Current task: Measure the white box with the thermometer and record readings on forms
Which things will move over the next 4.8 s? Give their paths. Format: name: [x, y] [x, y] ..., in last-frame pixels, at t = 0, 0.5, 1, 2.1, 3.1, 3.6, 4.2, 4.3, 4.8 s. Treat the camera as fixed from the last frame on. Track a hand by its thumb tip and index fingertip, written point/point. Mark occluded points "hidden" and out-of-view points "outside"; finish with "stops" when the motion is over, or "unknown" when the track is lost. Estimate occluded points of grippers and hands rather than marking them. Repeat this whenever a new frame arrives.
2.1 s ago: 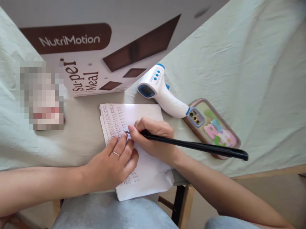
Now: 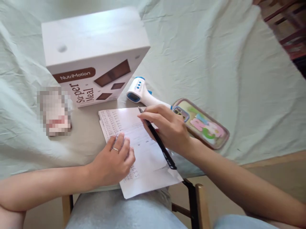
white NutriMotion box: [96, 57] [96, 57] hidden [117, 92] [115, 93] [115, 93] [114, 96] [113, 96] [111, 65]
white and blue infrared thermometer: [145, 95] [145, 95] [146, 98] [150, 160] [131, 151] [131, 150] [154, 89] [152, 90] [150, 95]
right hand: [144, 119]/[136, 120] [153, 131]/[140, 132] [150, 107]/[147, 96] [145, 180]/[131, 163] [122, 164]/[120, 157] [121, 165]/[119, 155] [150, 100]/[151, 88] [147, 101]/[147, 90] [151, 103]/[154, 98]

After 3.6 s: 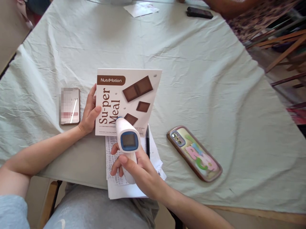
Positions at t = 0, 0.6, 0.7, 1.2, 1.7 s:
white NutriMotion box: [126, 101] [125, 103] [125, 102] [130, 78] [127, 86]
white and blue infrared thermometer: [128, 144] [160, 108] [158, 109] [155, 112] [153, 111]
black pen: [148, 143] [148, 143] [148, 143] [148, 143] [161, 148]
left hand: [99, 108]/[98, 85] [101, 108]/[98, 86] [101, 107]/[98, 86] [102, 104]/[100, 72] [103, 99]/[96, 60]
right hand: [118, 153]/[117, 150] [154, 116]/[158, 107] [151, 117]/[154, 108] [155, 119]/[158, 115] [154, 130]/[151, 127]

